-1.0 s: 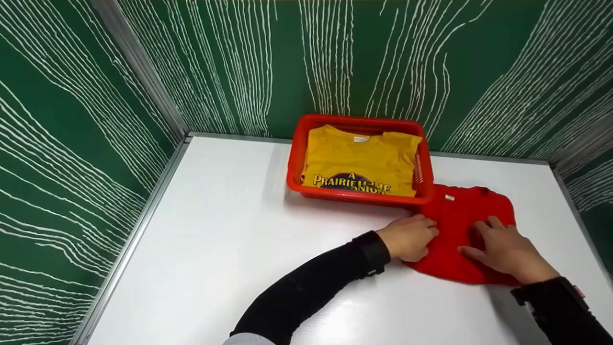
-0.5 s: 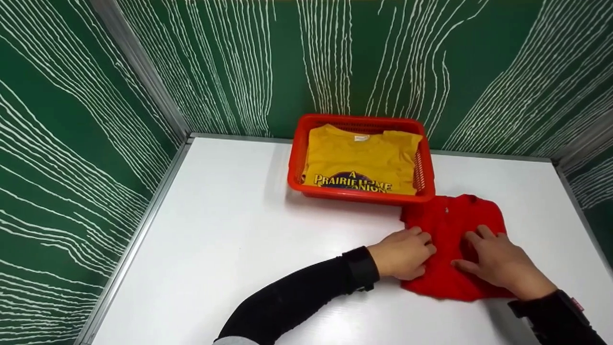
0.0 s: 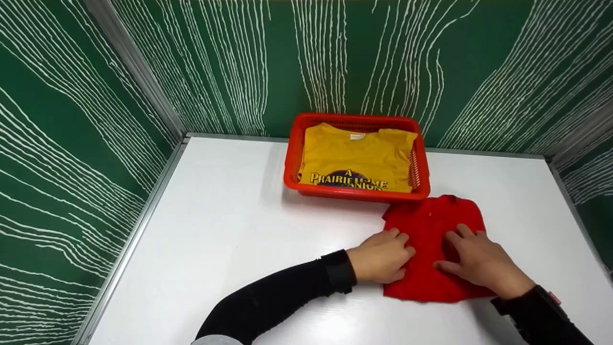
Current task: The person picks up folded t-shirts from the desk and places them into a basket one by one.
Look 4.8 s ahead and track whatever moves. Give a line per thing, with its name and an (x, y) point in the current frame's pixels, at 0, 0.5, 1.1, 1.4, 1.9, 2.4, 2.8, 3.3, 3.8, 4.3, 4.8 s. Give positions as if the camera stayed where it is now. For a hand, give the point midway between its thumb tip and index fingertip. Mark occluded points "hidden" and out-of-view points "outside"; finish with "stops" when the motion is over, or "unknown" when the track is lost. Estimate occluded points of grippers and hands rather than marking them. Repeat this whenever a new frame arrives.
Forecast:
red folded t-shirt: (433, 249) (407, 249) (370, 247) (370, 248) (378, 252) (366, 251) (358, 247) (358, 247) (358, 250) (357, 250) (360, 232)
left hand: (416, 262) (390, 257) (349, 252) (342, 230) (350, 233) (333, 229) (324, 225) (326, 206) (330, 208) (327, 203) (324, 192)
right hand: (454, 254) (427, 253) (393, 253) (405, 234) (414, 242) (401, 240) (395, 233) (414, 209) (408, 211) (413, 212) (424, 198)

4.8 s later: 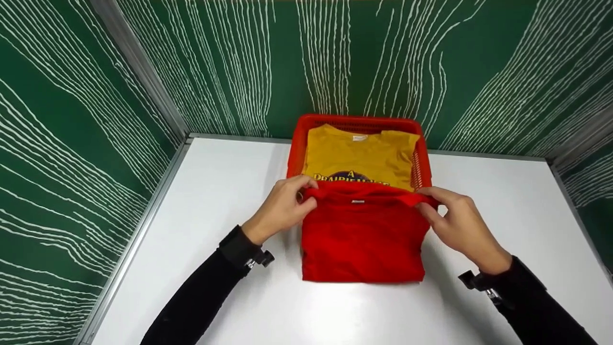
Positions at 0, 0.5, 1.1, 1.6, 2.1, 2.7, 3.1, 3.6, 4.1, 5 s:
red folded t-shirt: (363, 233) (366, 200) (368, 175) (363, 161) stops
left hand: (327, 193) (327, 170) (333, 134) (332, 115) (334, 121) (335, 120) (332, 112) (343, 138) (344, 181) (346, 170)
right hand: (427, 199) (440, 186) (440, 137) (425, 117) (421, 130) (418, 128) (420, 120) (408, 133) (393, 183) (395, 173)

